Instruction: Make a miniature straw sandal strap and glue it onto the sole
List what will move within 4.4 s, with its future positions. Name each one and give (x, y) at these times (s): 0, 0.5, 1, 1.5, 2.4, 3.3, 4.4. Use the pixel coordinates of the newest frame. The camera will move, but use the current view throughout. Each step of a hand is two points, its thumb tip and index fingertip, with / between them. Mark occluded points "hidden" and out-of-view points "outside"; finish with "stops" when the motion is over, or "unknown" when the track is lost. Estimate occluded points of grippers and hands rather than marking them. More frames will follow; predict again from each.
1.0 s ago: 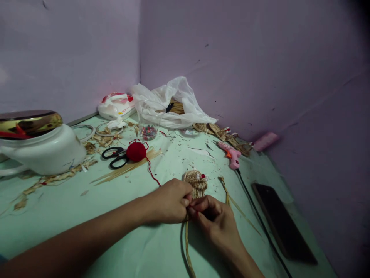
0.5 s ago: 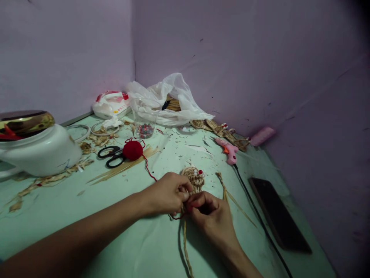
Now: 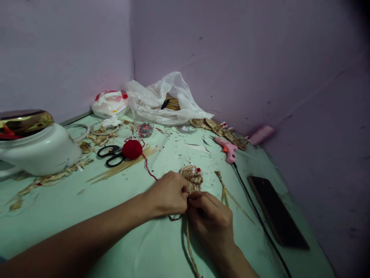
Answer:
twisted straw strap with red ends: (188, 239) (195, 240) (196, 241) (194, 242) (213, 240) (216, 249) (221, 233)
left hand: (182, 196)/(185, 203) (184, 195)/(188, 203) (181, 197)/(184, 200) (181, 182)/(185, 183) (186, 200)/(187, 205) (190, 197)/(190, 204) (191, 185)/(185, 194)
right hand: (192, 203)/(191, 212) (193, 202)/(191, 206) (196, 203)/(191, 209) (200, 203)/(195, 210) (204, 198)/(202, 197) (211, 200)/(211, 201) (222, 196)/(219, 189)

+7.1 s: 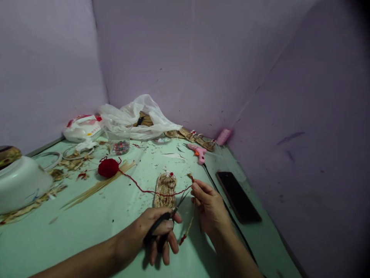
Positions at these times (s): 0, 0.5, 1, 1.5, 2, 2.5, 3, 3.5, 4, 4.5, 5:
twisted straw strap with red ends: (193, 215) (182, 217) (183, 231) (184, 225) (182, 227) (180, 212) (173, 202) (178, 215) (177, 188) (180, 198) (177, 220)
black-handled scissors: (168, 219) (170, 220) (170, 221) (135, 178) (90, 169) (96, 158) (89, 168) stops
ball of red yarn: (108, 168) (108, 168) (108, 168) (108, 168) (83, 158) stops
left hand: (178, 224)/(181, 224) (176, 237)/(181, 218) (177, 242)/(180, 219) (147, 183)/(147, 177) (86, 173)/(80, 180) (102, 160)/(99, 165) (169, 195)/(175, 204) (169, 208)/(167, 223) (160, 187)/(153, 195) (167, 196)/(158, 208) (168, 197)/(158, 212)
right hand: (193, 184)/(194, 182) (181, 192)/(183, 192) (180, 192)/(182, 193) (185, 190)/(187, 190) (182, 191)/(183, 191) (176, 193)/(174, 193) (172, 198)/(168, 199) (169, 211)/(167, 201) (183, 198)/(176, 192) (180, 199)/(174, 202) (169, 212)/(166, 225)

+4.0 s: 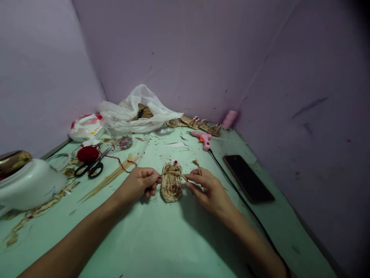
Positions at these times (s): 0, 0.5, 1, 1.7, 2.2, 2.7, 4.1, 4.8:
twisted straw strap with red ends: (181, 175) (184, 184) (182, 205) (181, 190) (184, 174) (180, 181) (177, 187) (178, 190)
left hand: (163, 175)/(158, 184) (171, 184)/(163, 195) (171, 184)/(163, 199) (165, 175)/(160, 189) (166, 177)/(163, 188) (160, 186)/(164, 189) (159, 191)/(162, 194) (158, 192)/(161, 194)
right hand: (187, 184)/(181, 179) (184, 185)/(178, 189) (173, 198)/(172, 210) (182, 192)/(180, 202) (193, 179)/(188, 180) (186, 182)/(182, 184) (184, 191)/(182, 191) (185, 191)/(184, 191)

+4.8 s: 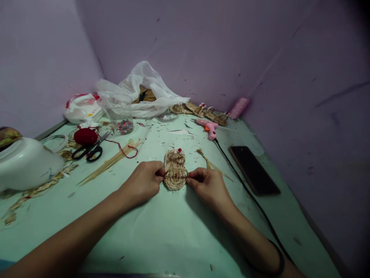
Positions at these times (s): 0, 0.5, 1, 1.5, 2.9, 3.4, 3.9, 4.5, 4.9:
twisted straw strap with red ends: (180, 178) (180, 177) (180, 172) (178, 180) (170, 201) stops
miniature woven straw sandal sole: (175, 170) (175, 170) (174, 170) (178, 162) (174, 175) (174, 173) (182, 175) (182, 176) (179, 177)
left hand: (160, 179)/(163, 181) (161, 178)/(163, 180) (165, 187)/(166, 189) (182, 176)/(183, 174) (168, 155)/(172, 156) (171, 160)/(174, 166) (178, 165)/(179, 171) (180, 165)/(181, 168) (176, 165)/(177, 172)
right hand: (188, 180)/(186, 179) (188, 180)/(185, 177) (190, 176)/(184, 173) (188, 177)/(182, 175) (183, 168)/(180, 167) (179, 162)/(179, 161) (184, 166)/(185, 166) stops

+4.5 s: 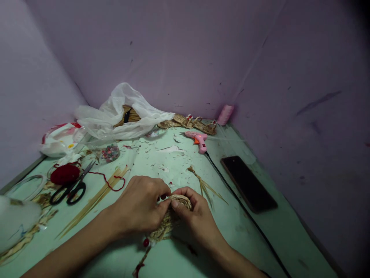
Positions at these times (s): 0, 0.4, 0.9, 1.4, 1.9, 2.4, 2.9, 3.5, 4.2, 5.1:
miniature woven straw sandal sole: (170, 216) (167, 218) (174, 218) (176, 218) (179, 216) (180, 213) (182, 214) (177, 215) (179, 216) (173, 221)
left hand: (168, 200)/(170, 201) (164, 201)/(166, 208) (166, 204)/(162, 217) (168, 207)/(167, 213) (175, 202)/(175, 208) (176, 201)/(175, 206) (177, 200)/(180, 207) (174, 197)/(177, 203) (177, 198)/(178, 204) (171, 200)/(174, 205)
right hand: (172, 203)/(174, 199) (170, 203)/(173, 200) (175, 207)/(176, 205) (175, 207)/(178, 207) (181, 203)/(181, 203) (181, 199)/(181, 199) (184, 201)/(183, 201) (179, 199)/(179, 198) (183, 199)/(182, 199) (177, 203)/(179, 201)

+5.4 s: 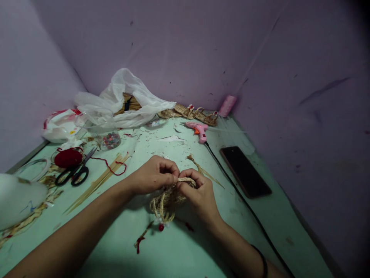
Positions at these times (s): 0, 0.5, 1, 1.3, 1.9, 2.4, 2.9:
twisted straw strap with red ends: (163, 219) (163, 219) (163, 219) (163, 219) (159, 222) (151, 217) (157, 219)
miniature woven straw sandal sole: (172, 198) (171, 197) (170, 200) (168, 197) (172, 190) (175, 192) (176, 191)
left hand: (176, 181)/(176, 182) (178, 177)/(176, 180) (174, 184)/(174, 185) (170, 179)/(173, 179) (172, 247)/(184, 238) (168, 181)/(172, 186) (167, 188)/(170, 190)
right hand: (179, 185)/(179, 183) (179, 183)/(180, 179) (180, 185)/(180, 183) (177, 182)/(177, 181) (183, 172)/(185, 176) (180, 179)/(177, 180) (179, 177)/(175, 179)

